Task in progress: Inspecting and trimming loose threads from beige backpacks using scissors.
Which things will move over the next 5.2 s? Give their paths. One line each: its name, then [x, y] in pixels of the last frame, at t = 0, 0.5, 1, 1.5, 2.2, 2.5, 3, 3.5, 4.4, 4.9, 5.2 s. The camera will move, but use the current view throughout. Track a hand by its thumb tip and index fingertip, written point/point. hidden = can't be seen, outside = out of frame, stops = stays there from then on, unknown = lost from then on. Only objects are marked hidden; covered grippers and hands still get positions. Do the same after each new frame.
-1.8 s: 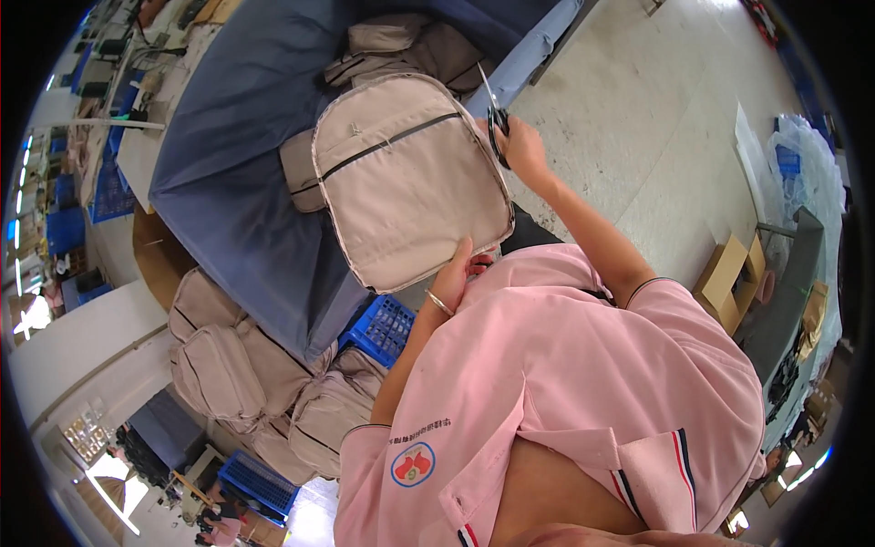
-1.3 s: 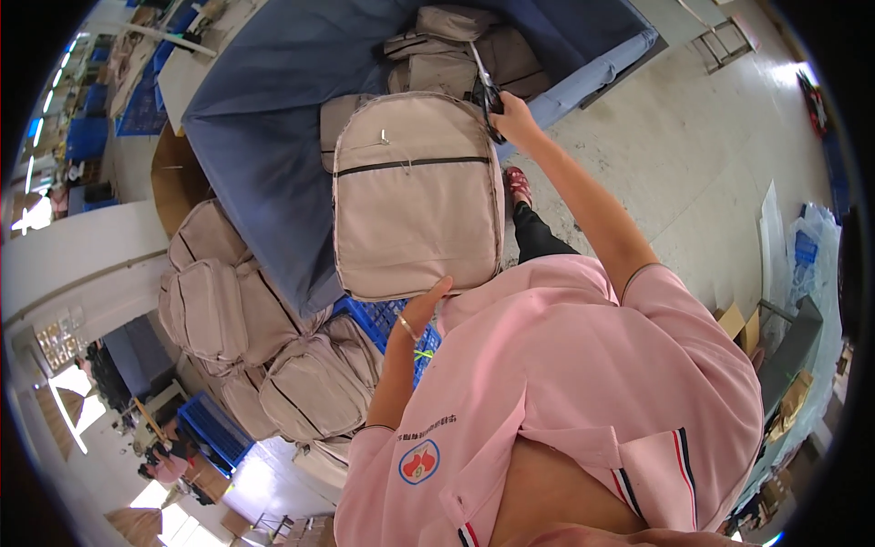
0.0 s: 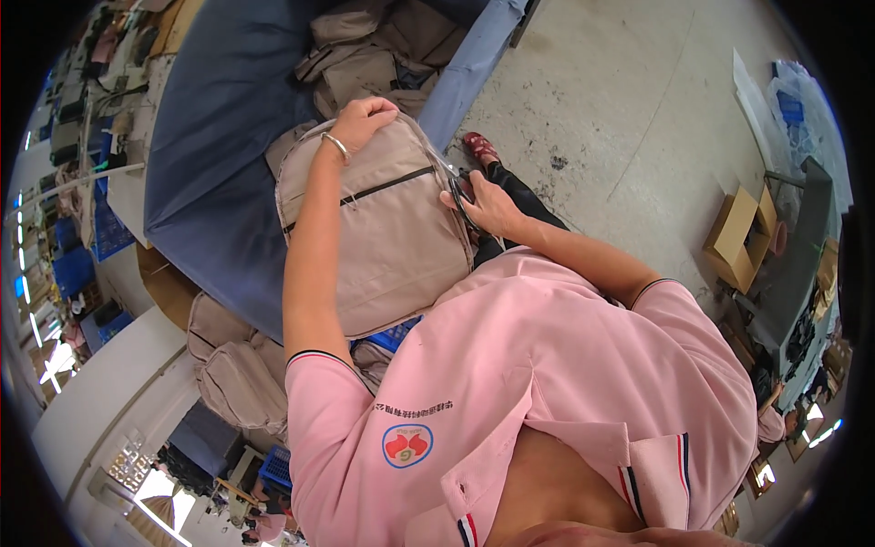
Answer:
beige backpack with black zipper: [379, 226] [377, 228] [377, 228] [377, 229] [378, 230] [375, 226] [371, 230] [352, 245] [367, 213] stops
black-handled scissors: [455, 185] [441, 177] [439, 166] [439, 165] [439, 161] [445, 124] [356, 114] [482, 151] [387, 125] [396, 119] [397, 114]
left hand: [394, 115]/[395, 115] [391, 118]/[393, 118] [390, 121]/[393, 119] [394, 124]/[399, 122] [398, 129]/[403, 124] [410, 132]/[402, 114] [426, 309]/[430, 309] [296, 314]/[305, 309] [278, 236]/[284, 235] [283, 235]/[285, 235] [341, 301]/[332, 312]
right hand: [444, 195]/[474, 189] [428, 196]/[460, 192] [428, 186]/[462, 181] [427, 187]/[459, 182] [428, 185]/[462, 178] [428, 147]/[456, 139] [368, 131]/[375, 117] [470, 177]/[476, 166] [398, 147]/[406, 112] [401, 138]/[418, 115] [401, 134]/[421, 117]

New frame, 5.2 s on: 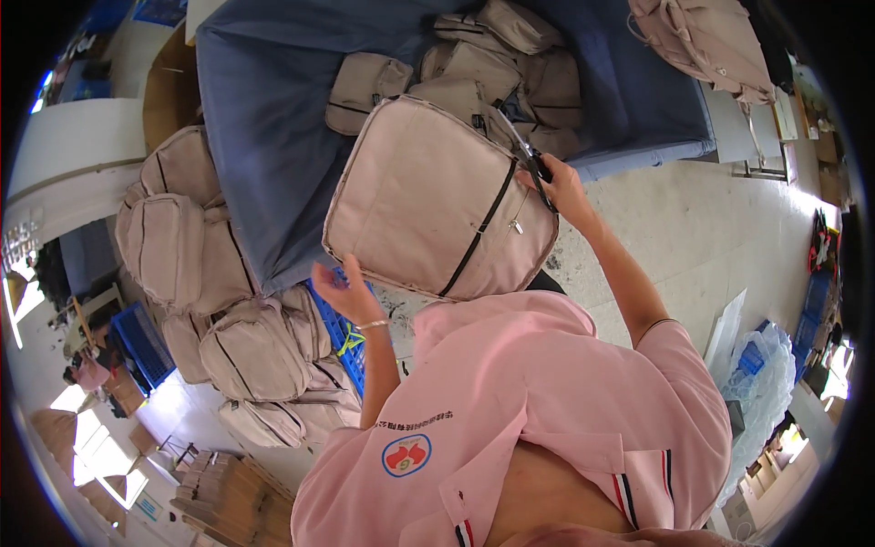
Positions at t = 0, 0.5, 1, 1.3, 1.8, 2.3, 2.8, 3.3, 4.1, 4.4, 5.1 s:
beige backpack with black zipper: [437, 201] [406, 212] [407, 220] [410, 226] [406, 221] [408, 223] [410, 215] [389, 209] [201, 349] [205, 343] hidden
black-handled scissors: [529, 156] [518, 248] [521, 137] [534, 134] [547, 180] [533, 180] [555, 153] [469, 115] [288, 226] [465, 153] [624, 122]
left hand: [348, 255]/[327, 256] [318, 215]/[321, 221] [330, 207]/[327, 201] [423, 172]/[396, 141] [497, 156]/[482, 144] [493, 157]/[483, 143] [459, 153]/[405, 130] [349, 245]/[334, 256] [227, 367]/[219, 386] [240, 336]/[225, 343] [365, 157]/[354, 146]
right hand: [520, 174]/[540, 175] [502, 251]/[508, 252] [494, 153]/[522, 145] [506, 153]/[516, 147] [526, 198]/[559, 191] [526, 201]/[554, 190] [538, 169]/[559, 169] [461, 138]/[483, 139] [290, 252]/[304, 240] [449, 176]/[465, 179] [623, 139]/[638, 129]

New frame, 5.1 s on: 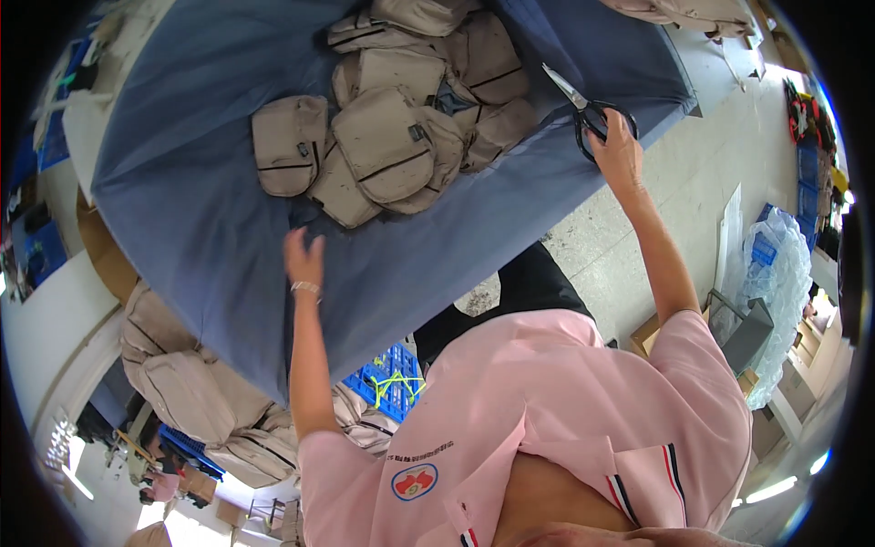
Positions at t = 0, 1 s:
left hand: [316, 243]/[300, 235] [374, 182]/[376, 182]

